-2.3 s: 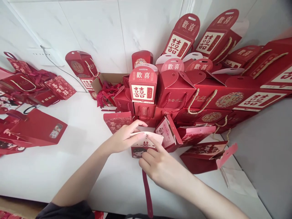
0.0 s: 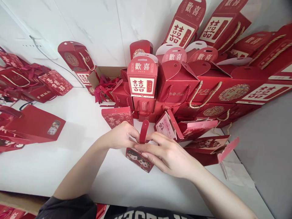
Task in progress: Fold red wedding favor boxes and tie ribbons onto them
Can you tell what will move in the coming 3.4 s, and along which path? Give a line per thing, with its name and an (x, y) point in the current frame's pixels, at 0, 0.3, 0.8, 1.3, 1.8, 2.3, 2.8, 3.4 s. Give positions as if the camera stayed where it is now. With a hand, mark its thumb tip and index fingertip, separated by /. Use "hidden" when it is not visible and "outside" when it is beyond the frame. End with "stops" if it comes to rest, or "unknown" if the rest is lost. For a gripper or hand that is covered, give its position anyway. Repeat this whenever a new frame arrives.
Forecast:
small red favor box with cartoon couple print and strap: (141, 156) (143, 159) (141, 159) (141, 159) (138, 156) (146, 140) (145, 142) (142, 143)
left hand: (142, 147)/(141, 149) (140, 152)/(139, 155) (138, 149)/(138, 148) (137, 149)/(139, 148) (140, 144)/(139, 143) (142, 136)/(143, 142) (143, 140)/(145, 140) (141, 134)/(136, 139)
right hand: (147, 154)/(138, 150) (157, 133)/(151, 129) (149, 145)/(144, 146) (150, 148)/(141, 153) (146, 145)/(144, 146) (151, 136)/(151, 138) (151, 135)/(150, 136) (145, 138)/(147, 126)

